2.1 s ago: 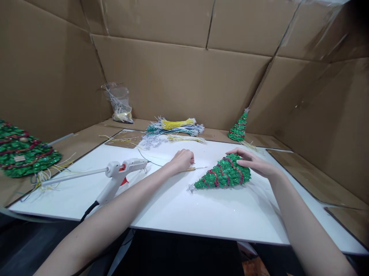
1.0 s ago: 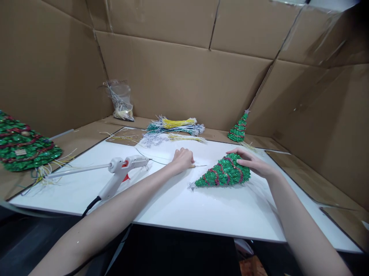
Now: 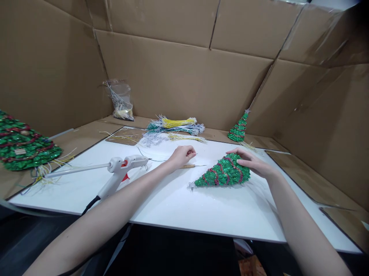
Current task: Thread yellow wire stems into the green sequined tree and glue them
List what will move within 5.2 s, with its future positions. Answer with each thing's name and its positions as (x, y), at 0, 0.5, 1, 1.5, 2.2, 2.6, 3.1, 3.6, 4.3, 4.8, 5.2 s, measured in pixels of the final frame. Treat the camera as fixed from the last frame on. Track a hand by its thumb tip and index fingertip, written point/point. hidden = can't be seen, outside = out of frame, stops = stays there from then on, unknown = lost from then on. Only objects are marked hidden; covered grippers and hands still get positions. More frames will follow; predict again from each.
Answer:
green sequined tree with red garland and star: (226, 172) (227, 172) (233, 174) (236, 175) (237, 175) (237, 176) (237, 176) (237, 176) (237, 176) (237, 177) (230, 170)
thin dark wire stem: (159, 161) (159, 160) (156, 162) (160, 166) (172, 166) (173, 168) (173, 166) (171, 166) (171, 167) (172, 164) (167, 162)
left hand: (195, 154)/(195, 156) (198, 159)/(199, 162) (198, 174)/(200, 177) (203, 180)/(205, 184) (206, 183)/(210, 186) (203, 182)/(214, 186) (207, 184)/(214, 185) (203, 184)/(211, 184) (205, 186)/(211, 185) (204, 181)/(206, 184) (200, 172)/(204, 173)
right hand: (235, 160)/(228, 155) (237, 161)/(229, 155) (243, 166)/(234, 156) (247, 168)/(235, 157) (247, 168)/(229, 158) (247, 168)/(230, 159) (246, 167)/(230, 160) (247, 168)/(230, 160) (246, 167)/(230, 160) (247, 169)/(231, 160) (244, 172)/(232, 153)

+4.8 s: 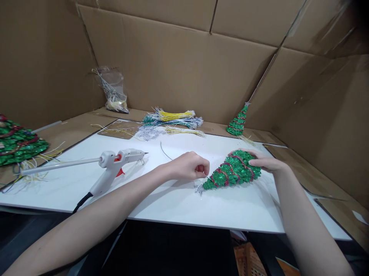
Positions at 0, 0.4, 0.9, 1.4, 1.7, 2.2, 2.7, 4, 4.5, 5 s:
green sequined tree with red garland and star: (236, 170) (229, 163) (229, 161) (232, 165) (233, 166) (234, 165) (234, 166) stops
thin dark wire stem: (170, 158) (165, 156) (158, 160) (158, 161) (158, 161) (158, 161) (158, 167) (159, 163) stops
left hand: (203, 175)/(205, 179) (198, 166)/(203, 167) (197, 166)/(203, 166) (199, 167)/(205, 166) (199, 168)/(206, 167) (199, 167)/(202, 171) (200, 169)/(202, 171) (200, 170)/(199, 173) (199, 173)/(202, 176) (200, 173)/(206, 178)
right hand: (247, 163)/(230, 154) (244, 165)/(231, 147) (247, 154)/(233, 145) (249, 155)/(232, 152) (251, 157)/(232, 152) (251, 158)/(233, 152) (250, 158)/(233, 152) (254, 162)/(234, 153) (256, 165)/(235, 153) (256, 164)/(236, 153)

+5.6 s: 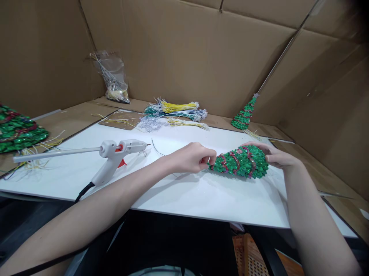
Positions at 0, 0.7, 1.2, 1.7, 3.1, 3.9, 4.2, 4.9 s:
thin dark wire stem: (161, 154) (156, 160) (161, 159) (164, 160) (164, 160) (172, 155) (169, 156) (166, 152)

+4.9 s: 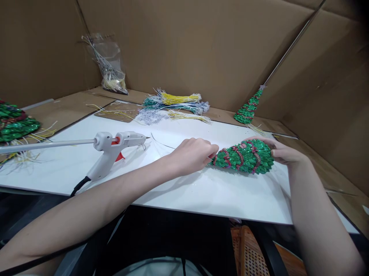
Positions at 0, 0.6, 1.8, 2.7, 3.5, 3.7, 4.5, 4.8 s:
thin dark wire stem: (167, 146) (161, 155) (153, 156) (156, 159) (155, 156) (154, 156) (147, 149) (159, 152)

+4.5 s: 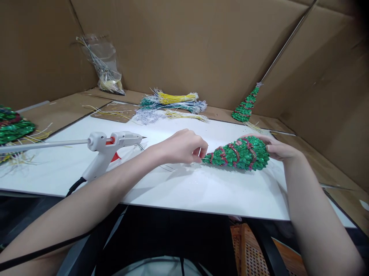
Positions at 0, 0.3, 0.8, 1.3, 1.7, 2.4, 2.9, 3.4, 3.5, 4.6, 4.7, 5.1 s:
thin dark wire stem: (142, 149) (154, 151) (147, 147) (150, 142) (156, 145) (141, 147) (141, 148) (195, 158) (195, 158) (196, 159) (196, 158) (169, 141)
left hand: (198, 159)/(200, 160) (203, 159)/(206, 163) (198, 164)/(200, 159) (195, 160)/(200, 156) (201, 157)/(202, 159) (192, 162)/(197, 156) (199, 160)/(204, 160) (192, 164)/(198, 157) (188, 163)/(196, 158) (190, 160)/(195, 159) (191, 157)/(195, 158) (195, 157)/(199, 161)

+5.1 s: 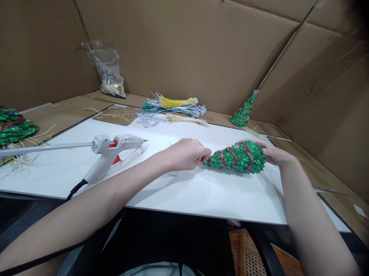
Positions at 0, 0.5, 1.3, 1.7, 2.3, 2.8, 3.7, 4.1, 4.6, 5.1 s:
green sequined tree with red garland and star: (238, 158) (238, 158) (238, 158) (237, 157) (234, 157) (229, 156) (225, 155) (226, 155) (231, 156) (233, 157)
thin dark wire stem: (171, 144) (196, 162) (200, 160) (197, 159) (199, 157) (199, 155) (199, 152) (200, 152) (264, 160) (264, 156)
left hand: (196, 160)/(199, 164) (193, 163)/(195, 162) (198, 162)/(200, 161) (193, 157)/(195, 160) (195, 156)/(196, 160) (198, 154)/(197, 156) (198, 154)/(196, 156) (199, 154)/(197, 156) stops
right hand: (261, 152)/(239, 144) (260, 152)/(239, 144) (261, 152)/(239, 145) (260, 151)/(238, 144) (257, 150)/(237, 145) (250, 145)/(237, 145) (254, 163)/(254, 160) (252, 166)/(250, 163) (251, 166)/(250, 164) (253, 163)/(250, 161)

